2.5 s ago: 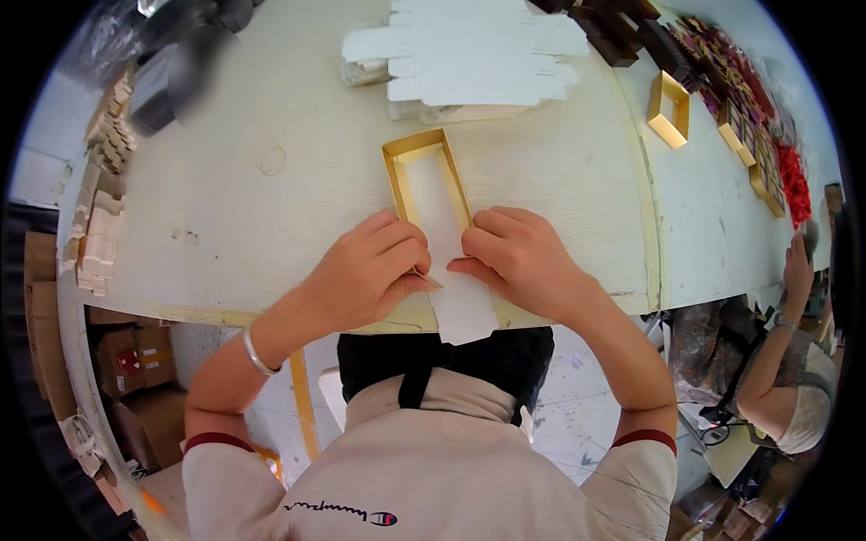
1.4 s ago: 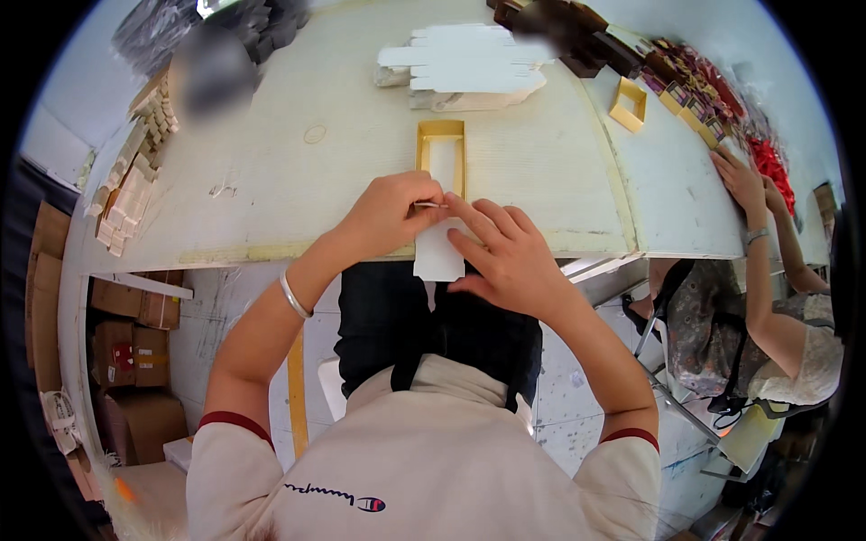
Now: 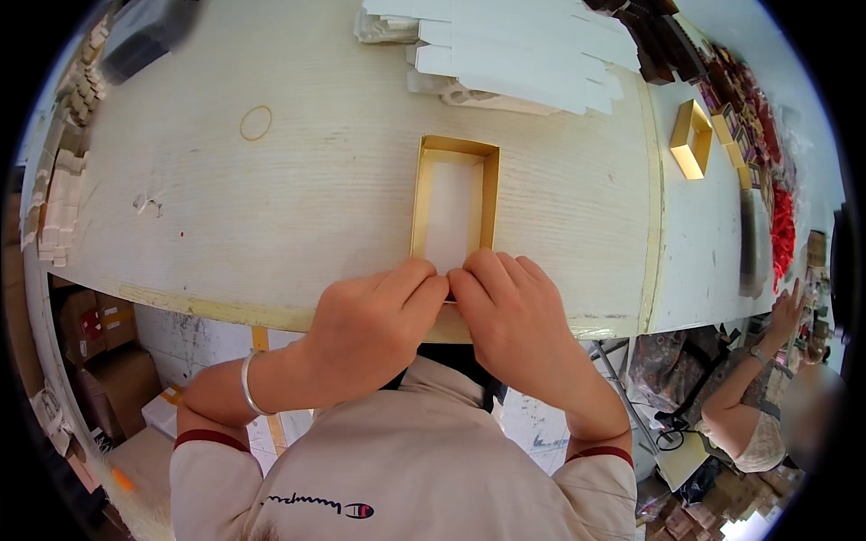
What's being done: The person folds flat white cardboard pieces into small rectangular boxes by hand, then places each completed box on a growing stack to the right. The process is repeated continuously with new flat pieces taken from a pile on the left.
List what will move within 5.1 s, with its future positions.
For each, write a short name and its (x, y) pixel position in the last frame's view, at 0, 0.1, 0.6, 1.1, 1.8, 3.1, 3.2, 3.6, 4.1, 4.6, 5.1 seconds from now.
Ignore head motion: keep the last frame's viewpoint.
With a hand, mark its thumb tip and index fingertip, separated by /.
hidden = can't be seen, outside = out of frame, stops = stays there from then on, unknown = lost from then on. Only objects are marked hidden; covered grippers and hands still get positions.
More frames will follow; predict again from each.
gold and white cardboard box: (453, 216) (457, 219) (472, 213) (447, 231) (718, 118) stops
gold and white cardboard box: (511, 49) (511, 49) (511, 49) (511, 49) (524, 17) (460, 252) (456, 274) (454, 270) (439, 313) (441, 283) (439, 284)
left hand: (417, 301)/(426, 290) (412, 302)/(422, 295) (421, 304)/(419, 275) (428, 314)/(444, 287) unknown
right hand: (465, 303)/(464, 294) (468, 305)/(467, 298) (464, 318)/(459, 287) (500, 322)/(479, 298) (543, 115)/(545, 77) (473, 334)/(486, 295) (470, 344)/(483, 310) (482, 318)/(484, 316) (464, 368)/(471, 322) (457, 320)/(467, 306) (454, 325)/(454, 310)

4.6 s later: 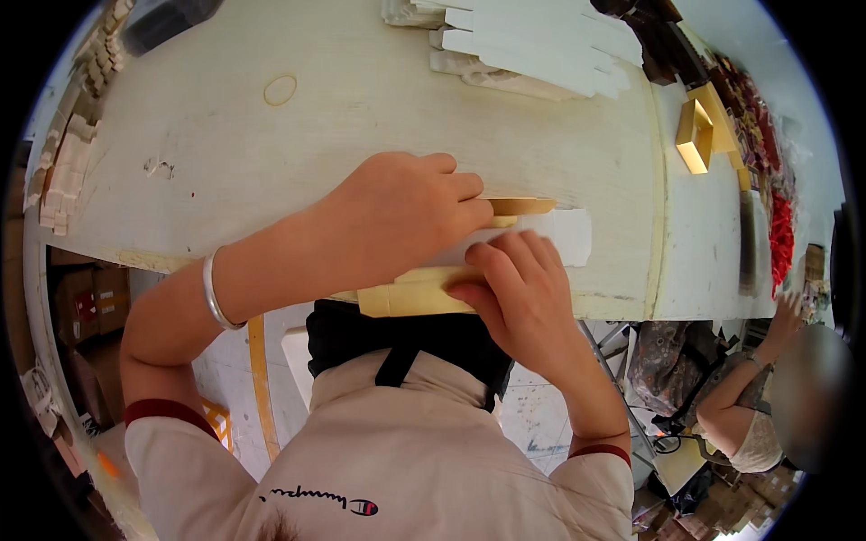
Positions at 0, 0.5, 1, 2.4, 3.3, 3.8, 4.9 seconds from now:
gold and white cardboard box: (453, 249) (453, 248) (452, 249) (480, 226) (472, 226) (481, 219) (481, 220)
left hand: (425, 230)/(456, 218) (417, 239)/(444, 223) (412, 281)/(408, 262) (459, 303)/(470, 293) (455, 322)/(461, 283) (447, 302)/(466, 280) (422, 308)/(450, 299)
right hand: (465, 296)/(476, 281) (462, 299)/(464, 282) (482, 276)/(483, 267) (477, 318)/(500, 298) (489, 309)/(491, 286) (484, 301)/(498, 273) (482, 310)/(499, 301)

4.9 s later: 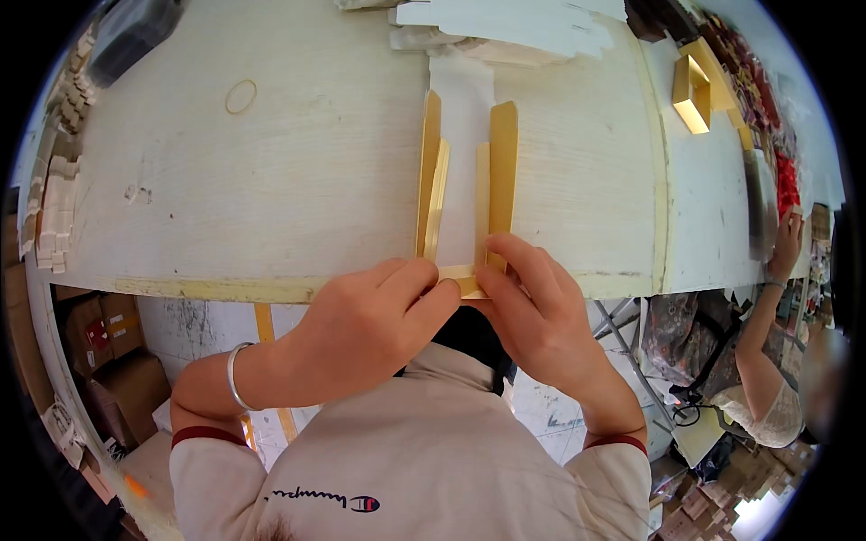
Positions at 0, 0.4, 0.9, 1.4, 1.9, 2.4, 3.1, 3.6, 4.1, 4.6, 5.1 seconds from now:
gold and white cardboard box: (463, 203) (463, 207) (462, 216) (451, 214) (456, 210) (468, 209) (431, 185) (444, 188) (430, 173) (432, 179) (430, 183)
left hand: (411, 302)/(438, 292) (409, 304)/(433, 287) (409, 311)/(423, 299) (415, 315)/(422, 297) (410, 299)/(425, 289) (397, 288)/(410, 271) (427, 266)/(456, 228) (413, 289)/(415, 258) (432, 265)/(432, 249) (426, 267)/(431, 261) (431, 299)/(449, 243)
right hand: (475, 298)/(491, 288) (468, 309)/(483, 295) (474, 314)/(452, 283) (478, 311)/(465, 282) (474, 317)/(466, 290) (448, 309)/(446, 292) (473, 267)/(461, 242) (501, 275)/(480, 248) (457, 261)/(469, 254) (490, 298)/(472, 288) (473, 276)/(468, 259)

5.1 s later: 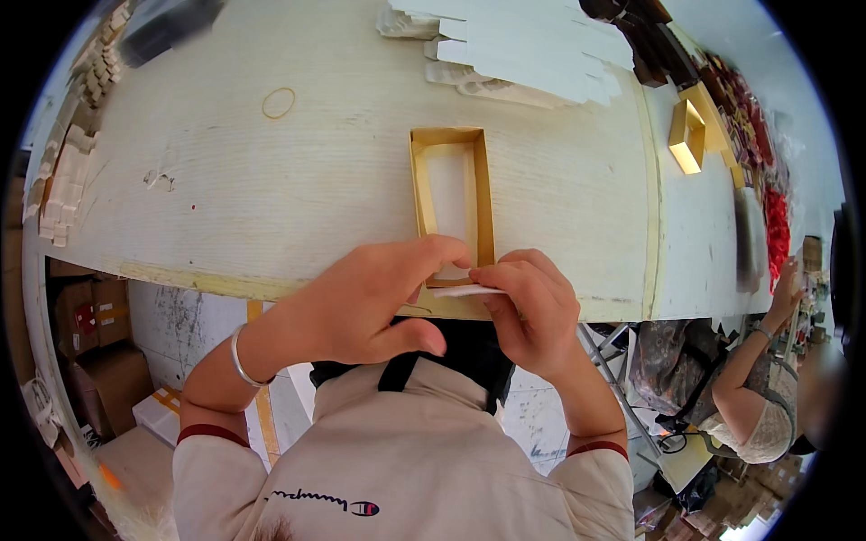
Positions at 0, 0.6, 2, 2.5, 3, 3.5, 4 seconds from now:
gold and white cardboard box: (452, 207) (461, 199) (458, 206) (444, 218) (453, 241) (447, 239) (455, 242)
left hand: (445, 312)/(466, 262) (436, 274)/(432, 244) (387, 283)/(410, 270) (426, 163)/(440, 126) (433, 174)/(433, 125) (438, 148)/(438, 142) (450, 197)/(450, 166)
right hand: (481, 295)/(482, 278) (475, 269)/(477, 237) (486, 292)/(473, 257) (477, 142)/(474, 133) (457, 166)/(457, 174) (454, 167)/(460, 172) (477, 181)/(473, 172)

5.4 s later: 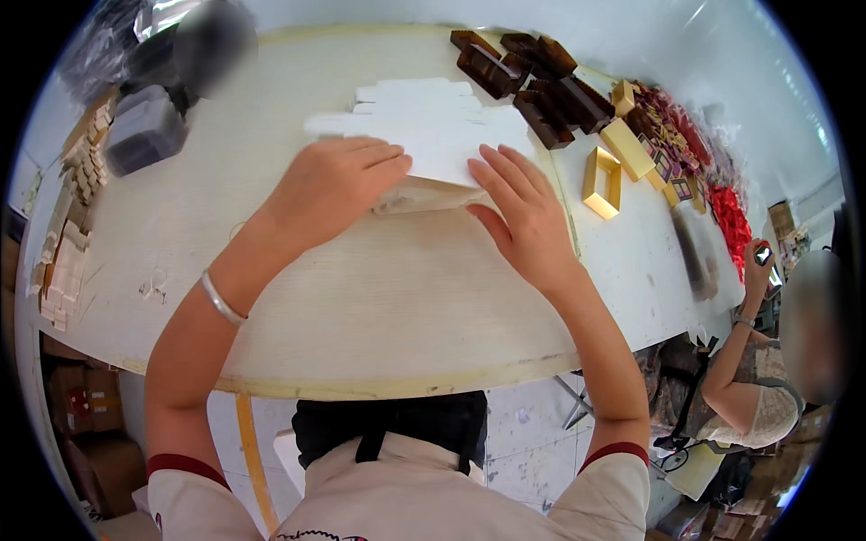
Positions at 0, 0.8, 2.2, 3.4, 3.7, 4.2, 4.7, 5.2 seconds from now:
gold and white cardboard box blank: (430, 135) (384, 319) (445, 265) (395, 332) (400, 319) (378, 362) (367, 343) (366, 358)
flat white cardboard blank: hidden hidden (391, 89) (402, 152) stops
left hand: (389, 193)/(401, 171) (378, 382)/(372, 376) (344, 144)/(359, 119) (374, 370)/(372, 364) (372, 373)/(370, 349) (362, 328)/(378, 318) (358, 400)/(359, 380) (364, 403)/(356, 390)
right hand: (475, 213)/(476, 171) (437, 375)/(443, 371) (517, 336)/(510, 329) (428, 374)/(432, 372) (402, 390)/(398, 362) (434, 415)/(426, 395) (417, 372)/(408, 357) (412, 393)/(405, 381)

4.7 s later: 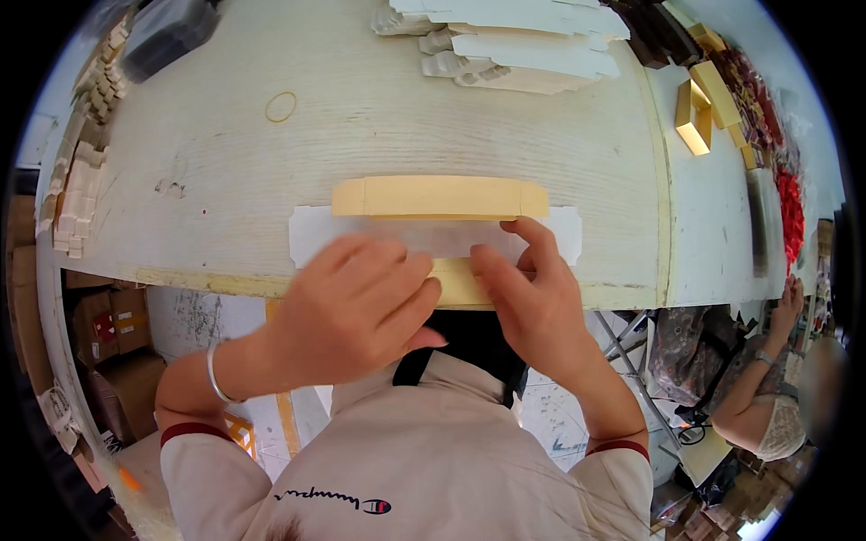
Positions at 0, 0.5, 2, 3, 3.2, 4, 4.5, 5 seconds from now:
gold and white cardboard box blank: (438, 237) (434, 255) (450, 231) (450, 223) (453, 212) (447, 207) (452, 213) (458, 213)
left hand: (418, 308)/(425, 283) (423, 312)/(416, 294) (432, 308)/(428, 295) (454, 355)/(452, 271) (448, 312)/(446, 285) (440, 297)/(449, 270) (430, 306)/(440, 287) (435, 307)/(440, 290)
right hand: (490, 281)/(484, 260) (480, 306)/(476, 289) (459, 304)/(473, 291) (486, 304)/(475, 287) (485, 300)/(480, 288) (468, 287)/(470, 264) (474, 307)/(475, 296) (470, 309)/(459, 285)

